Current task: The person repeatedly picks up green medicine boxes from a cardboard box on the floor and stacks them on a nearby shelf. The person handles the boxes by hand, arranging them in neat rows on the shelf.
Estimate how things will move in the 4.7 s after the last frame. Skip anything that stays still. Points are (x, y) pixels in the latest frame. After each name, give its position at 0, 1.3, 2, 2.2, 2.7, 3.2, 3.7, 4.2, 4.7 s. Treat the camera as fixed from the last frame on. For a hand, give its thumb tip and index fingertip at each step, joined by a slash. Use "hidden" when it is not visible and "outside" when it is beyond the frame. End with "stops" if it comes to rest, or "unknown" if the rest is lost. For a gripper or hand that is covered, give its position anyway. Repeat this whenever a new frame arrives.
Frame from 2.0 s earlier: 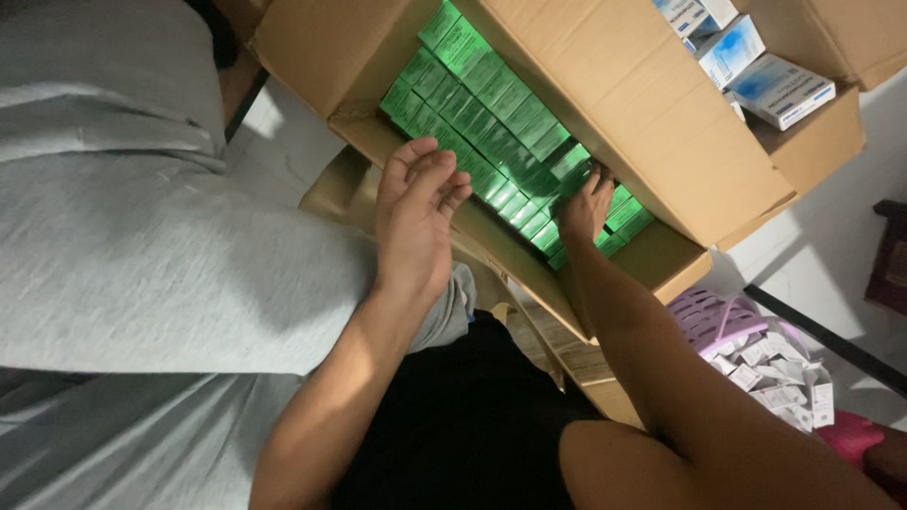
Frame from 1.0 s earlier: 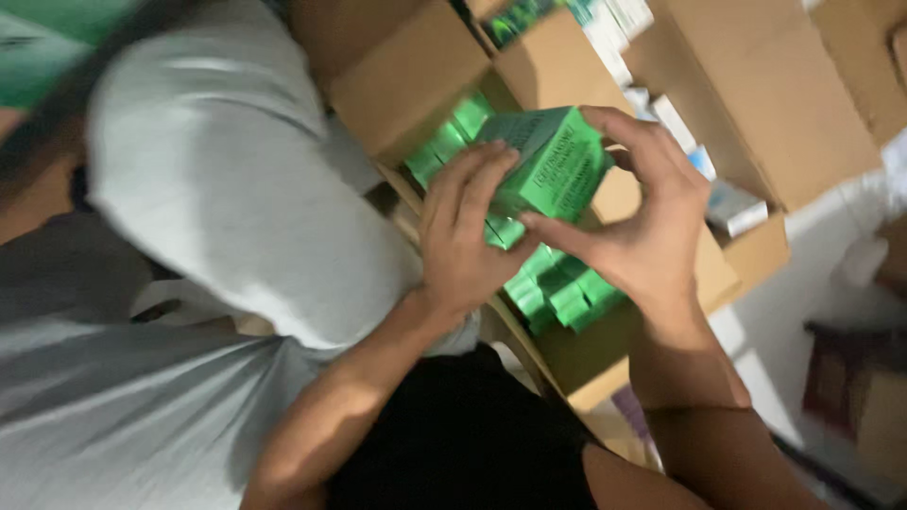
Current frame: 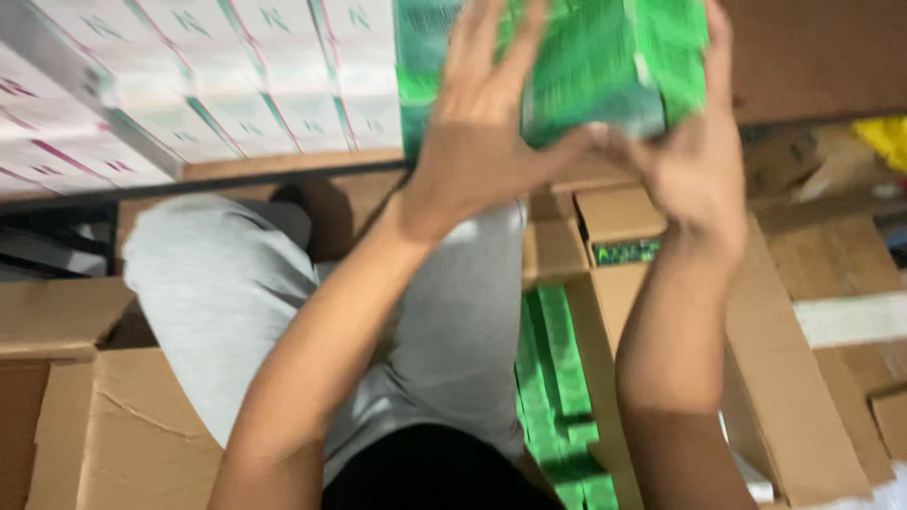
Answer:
pair of green medicine boxes: (612, 68) hidden hidden hidden hidden hidden hidden hidden (557, 79)
green Ceftriaxone box: hidden hidden hidden hidden hidden hidden (673, 318) (634, 356) (521, 270)
green Ceftriaxone box: hidden hidden hidden hidden hidden hidden (652, 312) (600, 318) (455, 238)
green Ceftriaxone box: hidden hidden hidden hidden hidden hidden (629, 308) (574, 277) (395, 229)
left hand: (593, 143)/(540, 2) (600, 285)/(605, 242) (598, 311)/(605, 297) (592, 307)/(601, 296) (586, 312)/(593, 299) (592, 317)/(598, 304) (665, 354)/(634, 293) (594, 339)/(507, 296) (494, 304)/(457, 225)

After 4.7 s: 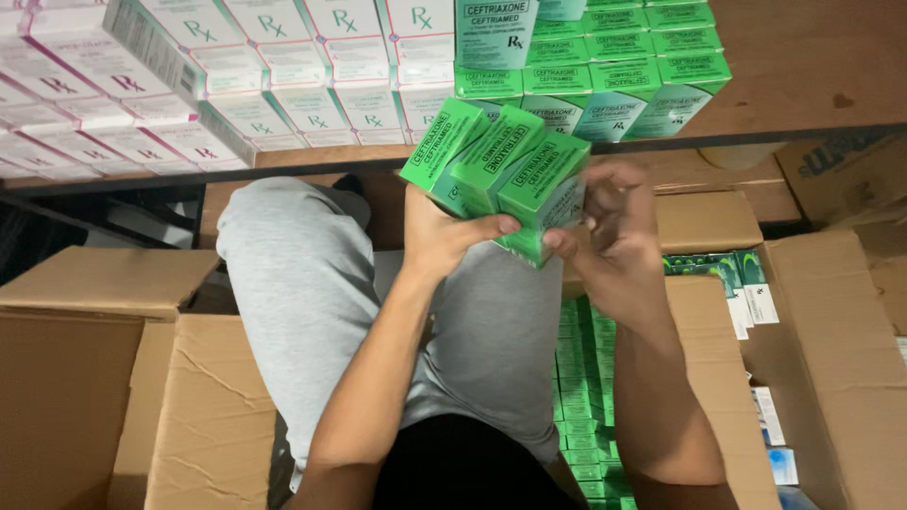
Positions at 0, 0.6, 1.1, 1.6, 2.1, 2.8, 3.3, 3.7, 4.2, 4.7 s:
green Ceftriaxone box: (546, 191) (554, 205) (576, 236) (600, 245) (604, 258) (617, 304) (578, 300) (501, 381) (582, 256) outside
green Ceftriaxone box: (495, 163) (498, 174) (548, 188) (571, 230) (602, 193) (608, 224) (583, 205) (548, 218) (493, 223) (497, 217)
green Ceftriaxone box: (448, 153) (442, 144) (500, 173) (510, 203) (498, 184) (495, 219) (472, 180) (489, 179) (446, 182) (446, 180)
left hand: (522, 222)/(497, 157) (495, 196)/(438, 137) (526, 246)/(480, 154) (524, 268)/(503, 160) (553, 238)/(455, 142) (436, 190)/(464, 146) (488, 209)/(438, 165) (505, 273)/(494, 181) (489, 214)/(435, 169) (487, 216)/(432, 171)
right hand: (544, 232)/(588, 163) (556, 233)/(592, 162) (583, 256)/(597, 194) (625, 268)/(591, 178) (621, 263)/(612, 165) (628, 302)/(634, 222) (568, 289)/(642, 250) (518, 302)/(584, 296) (586, 253)/(603, 188) (573, 27)/outside

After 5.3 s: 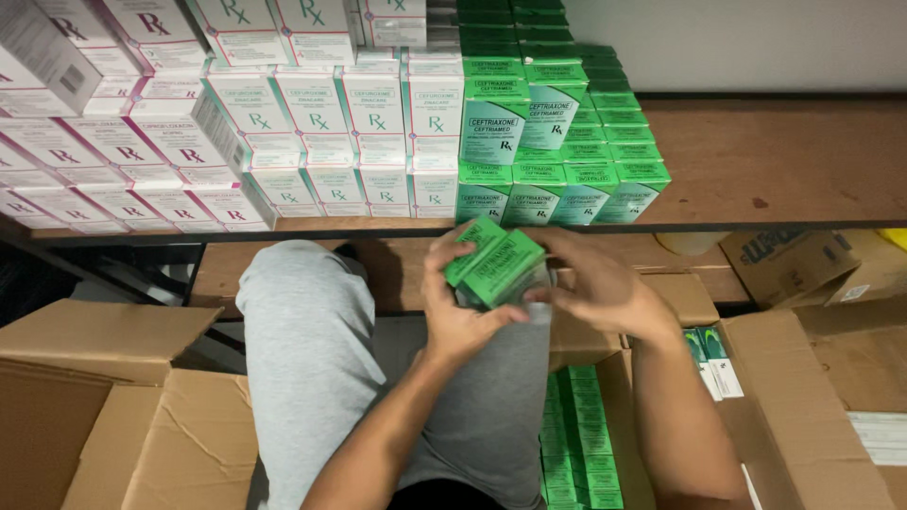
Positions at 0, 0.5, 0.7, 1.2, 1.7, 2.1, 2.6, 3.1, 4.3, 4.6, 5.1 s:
green Ceftriaxone box: (506, 269) (556, 128) (553, 129) (566, 127) (566, 127) hidden hidden hidden hidden hidden hidden
green Ceftriaxone box: (475, 251) (474, 258) (473, 256) (489, 246) (580, 288) (584, 313) (573, 309) (588, 306) (655, 348) (654, 361) (637, 333)
green Ceftriaxone box: hidden hidden hidden hidden hidden hidden hidden hidden (689, 367) (686, 380) (663, 345)
left hand: (526, 309)/(462, 241) (511, 277)/(448, 242) (506, 274)/(445, 241) (500, 273)/(455, 225) (580, 302)/(556, 241) (574, 292)/(578, 282) (576, 298)/(565, 280) (592, 313)/(572, 275) (660, 358)/(648, 304) (657, 383)/(653, 321) (661, 383)/(622, 298)
right hand: (537, 300)/(525, 226) (556, 145)/(588, 107) (551, 149)/(572, 115) (563, 211)/(581, 146) (597, 300)/(601, 254) (647, 358)/(648, 348) (593, 493)/(613, 462) (616, 459)/(641, 470) (736, 350)/(709, 321) (732, 364)/(702, 335) (706, 319)/(671, 307)

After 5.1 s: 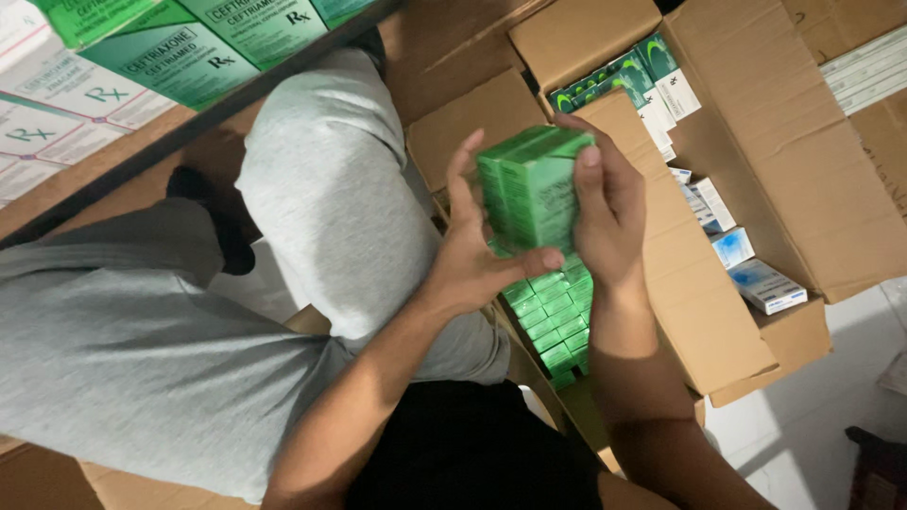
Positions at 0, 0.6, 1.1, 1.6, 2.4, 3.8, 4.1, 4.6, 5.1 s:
green Ceftriaxone box: (510, 191) (439, 183) (403, 190) (394, 188) (410, 192) (474, 270) (469, 271) (497, 313) hidden
green Ceftriaxone box: (550, 195) (483, 164) (452, 168) (444, 165) (459, 176) (508, 290) (501, 291) (527, 361) outside
green Ceftriaxone box: hidden hidden (552, 234) (549, 233) (557, 247) (550, 310) (535, 317) (562, 418) outside
left hand: (554, 255)/(482, 137) (442, 216)/(398, 147) (398, 218)/(399, 182) (395, 220)/(398, 185) (415, 216)/(374, 155) (518, 349)/(454, 229) (515, 394)/(434, 227) (497, 442)/(444, 389) unknown
right hand: (599, 145)/(560, 120) (561, 280)/(584, 265) (528, 224)/(575, 227) (538, 225)/(557, 228) (553, 239)/(575, 237) (614, 309)/(576, 229) (565, 299)/(554, 240) (526, 418)/(581, 223) unknown

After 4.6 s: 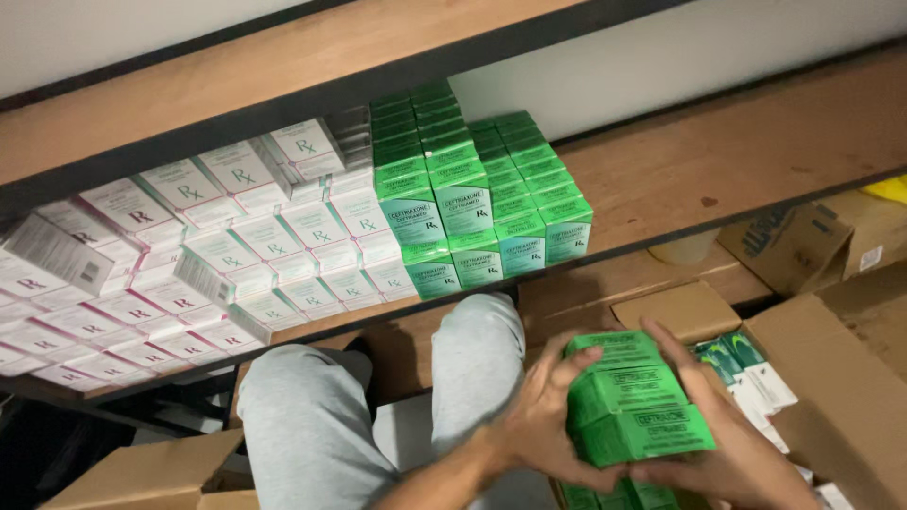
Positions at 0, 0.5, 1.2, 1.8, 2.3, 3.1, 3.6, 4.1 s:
green Ceftriaxone box: (612, 361) (561, 122) hidden hidden hidden hidden hidden hidden
green Ceftriaxone box: (631, 394) (563, 149) hidden hidden hidden hidden hidden hidden
green Ceftriaxone box: (655, 429) (562, 182) hidden hidden hidden hidden hidden hidden
left hand: (614, 470)/(591, 354) (524, 260)/(494, 151) (482, 243)/(464, 170) (495, 240)/(464, 154) (602, 324)/(644, 334) (593, 395)/(630, 419) (600, 395)/(638, 420) (612, 405)/(638, 421)
right hand: (635, 467)/(655, 325) (545, 213)/(586, 118) (526, 174)/(543, 136) (548, 180)/(568, 142) (657, 381)/(667, 357) outside outside outside

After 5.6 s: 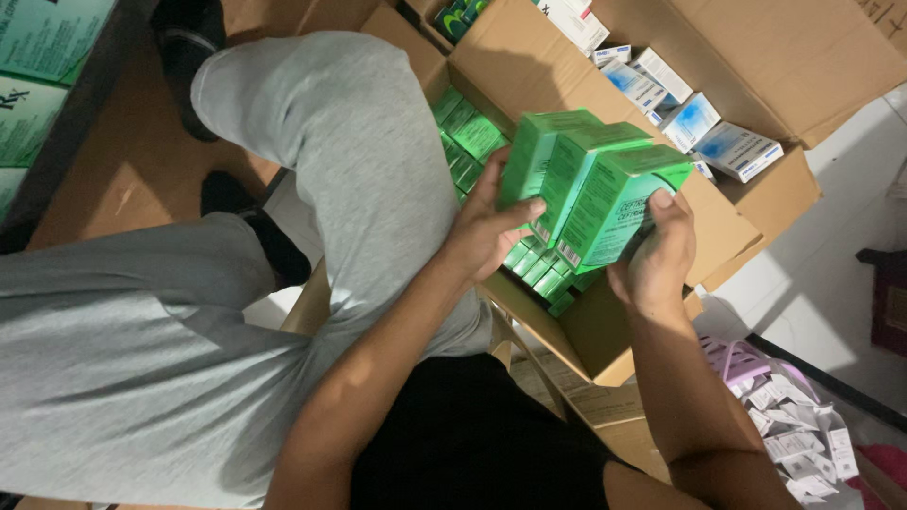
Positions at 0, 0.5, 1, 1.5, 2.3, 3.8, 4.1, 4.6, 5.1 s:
bunch of three green medicine boxes: (592, 188) (614, 203) (615, 199) (584, 195) (579, 194) (557, 189) (560, 185) (560, 192) (546, 192)
left hand: (536, 210)/(526, 148) (528, 204)/(540, 165) (543, 204)/(522, 165) (561, 221)/(541, 157) (549, 214)/(523, 154) (516, 200)/(504, 151) (517, 200)/(504, 152) (514, 196)/(512, 162) (504, 186)/(505, 162)
right hand: (665, 195)/(639, 167) (700, 198)/(648, 160) (711, 184)/(644, 140) (646, 187)/(621, 172) (643, 176)/(637, 144) (582, 210)/(606, 152) (585, 207)/(606, 151) (598, 204)/(607, 164) (575, 204)/(584, 168)

